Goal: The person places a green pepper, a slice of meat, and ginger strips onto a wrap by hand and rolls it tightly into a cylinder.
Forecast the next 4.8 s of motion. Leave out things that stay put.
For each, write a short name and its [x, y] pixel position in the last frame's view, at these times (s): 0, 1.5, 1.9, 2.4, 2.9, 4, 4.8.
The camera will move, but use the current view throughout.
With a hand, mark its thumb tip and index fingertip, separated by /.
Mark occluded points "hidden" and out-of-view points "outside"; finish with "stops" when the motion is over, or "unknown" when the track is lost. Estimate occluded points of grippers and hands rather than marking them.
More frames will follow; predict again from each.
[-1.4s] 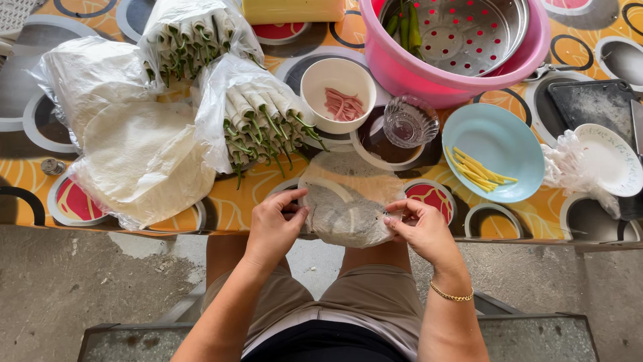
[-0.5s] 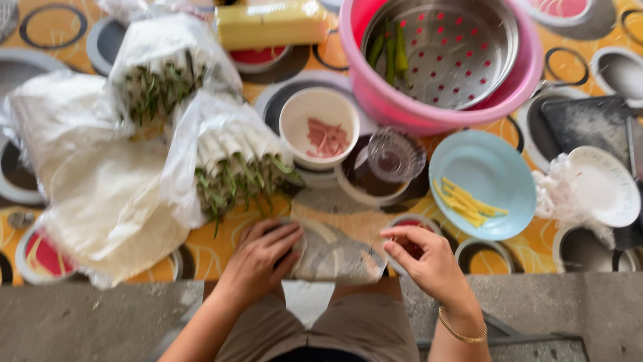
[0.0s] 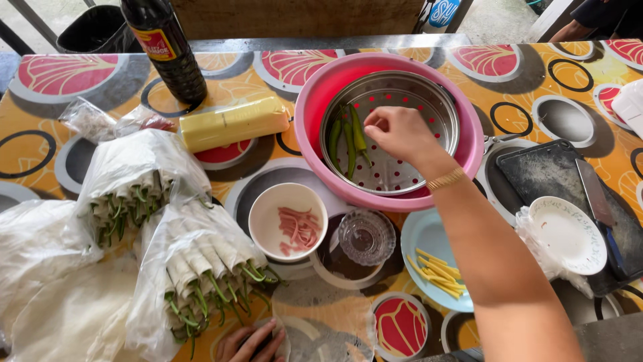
long green chili pepper: [358, 131] outside outside outside [297, 360] [299, 357] [298, 354]
left hand: [279, 349]/[279, 333] outside/[266, 319] outside/[261, 321] outside/[279, 349] outside/[291, 353] outside/[280, 347] outside/[284, 345]
right hand: [367, 129]/[368, 124] outside/[286, 349] outside/[277, 352] [293, 353]/[279, 343] [320, 351]/[318, 344] [302, 245]/[305, 240] [289, 202]/[286, 198]

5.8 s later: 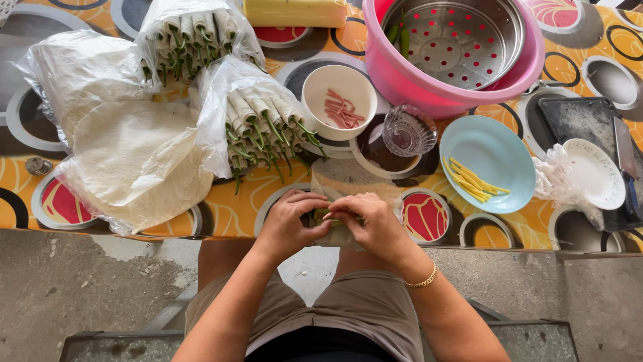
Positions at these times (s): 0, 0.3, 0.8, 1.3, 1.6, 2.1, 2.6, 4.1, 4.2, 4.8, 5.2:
pink strip of ham: [332, 214] [350, 208] [351, 217] [350, 217] [352, 214] [351, 214] [351, 216] hidden hidden hidden hidden
long yellow ginger strip: hidden hidden hidden hidden hidden [460, 173] [468, 166] [326, 213] [326, 212] [343, 213] [346, 217]
right hand: [338, 216]/[333, 207] [363, 202]/[361, 196] [373, 222]/[371, 208] [441, 194]/[440, 185] [470, 177]/[476, 170] [464, 181]/[471, 172] [479, 159]/[469, 158] [330, 221]/[332, 213] [330, 222]/[333, 212] [359, 206]/[360, 198] [369, 215]/[369, 206]

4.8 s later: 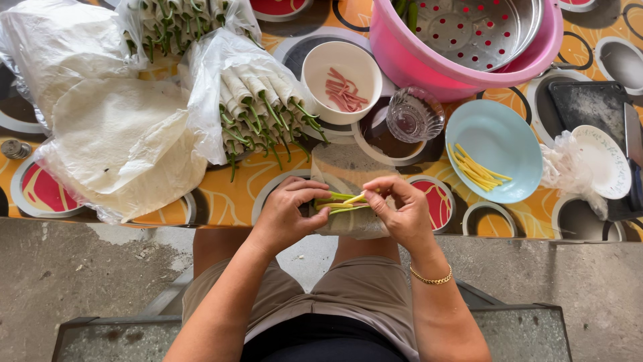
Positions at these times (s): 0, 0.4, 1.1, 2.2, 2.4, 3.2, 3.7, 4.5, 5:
long green chili pepper: [341, 202] [345, 203] [346, 204] [354, 205] [353, 204] [348, 202] [347, 204] [352, 204] [343, 203]
long yellow ginger strip: [348, 202] [350, 206] [345, 207] [358, 205] [362, 203] [353, 206] [347, 208] [360, 204] hidden
yellow ginger strip: hidden hidden hidden hidden [478, 163] [348, 205] [352, 204] [354, 203] hidden
right hand: [365, 195]/[366, 187] [374, 205]/[375, 196] [369, 217]/[364, 203] [462, 180]/[465, 177] [461, 156]/[464, 150] [362, 208]/[358, 199] [367, 218]/[362, 203] [372, 240]/[365, 228] [359, 187]/[365, 185]

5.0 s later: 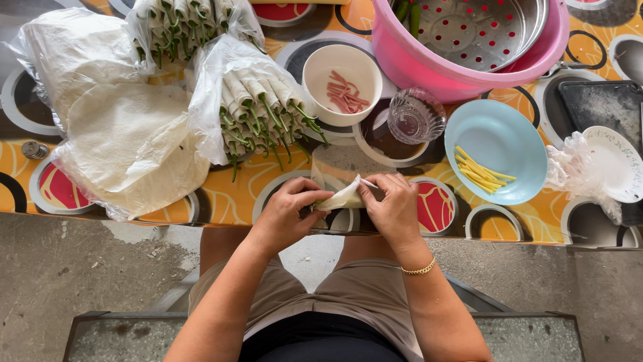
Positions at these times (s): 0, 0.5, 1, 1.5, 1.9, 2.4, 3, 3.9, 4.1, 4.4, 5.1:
left hand: [324, 214]/[333, 194] [326, 219]/[332, 188] [325, 214]/[334, 186] [324, 196]/[322, 156] [323, 199]/[314, 149] [318, 197]/[330, 179] [337, 219]/[350, 198] [322, 217]/[344, 189] [327, 221]/[344, 185] [326, 220]/[338, 200] [318, 202]/[334, 186]
right hand: [358, 185]/[364, 184] [341, 210]/[345, 200] [335, 216]/[337, 196] [333, 210]/[331, 193] [331, 221]/[335, 195] [331, 216]/[328, 198] [357, 217]/[358, 194] [353, 215]/[353, 202] [354, 216]/[352, 202] [353, 219]/[352, 203] [361, 209]/[340, 195]

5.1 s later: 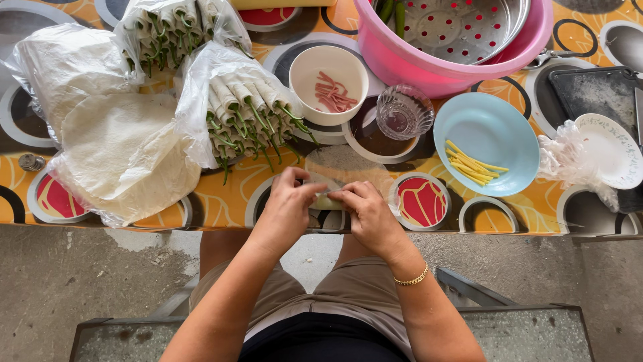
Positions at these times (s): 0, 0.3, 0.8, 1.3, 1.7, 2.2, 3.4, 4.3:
left hand: [310, 201]/[324, 184] [313, 192]/[316, 174] [322, 210]/[325, 198] [322, 194]/[316, 173] [321, 195]/[322, 177] [317, 192]/[323, 184] [342, 219]/[360, 192] [363, 220]/[375, 193]
right hand: [352, 206]/[331, 192] [350, 207]/[330, 191] [336, 213]/[332, 196] [343, 202]/[329, 190] [341, 199]/[328, 188] [336, 200]/[332, 186] [396, 213]/[392, 200] [383, 213]/[384, 193]

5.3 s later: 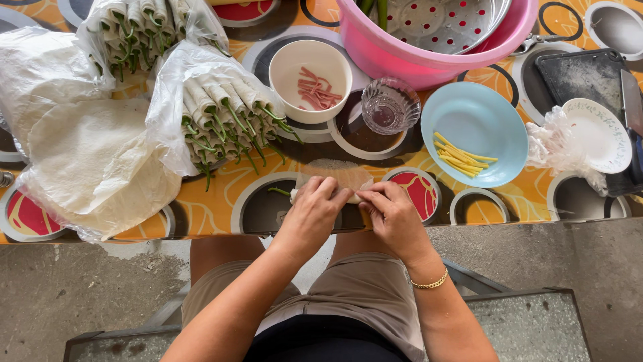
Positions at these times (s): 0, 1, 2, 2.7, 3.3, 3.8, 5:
left hand: [330, 209]/[349, 189] [315, 198]/[304, 167] [316, 202]/[340, 181] [345, 220]/[352, 192] [348, 224]/[355, 197] [348, 229]/[341, 206] [311, 203]/[330, 186]
right hand: [364, 206]/[359, 190] [363, 205]/[362, 195] [362, 196]/[358, 185] [358, 129]/[373, 100] [357, 219]/[356, 165] [327, 228]/[307, 163] [369, 203]/[368, 195]

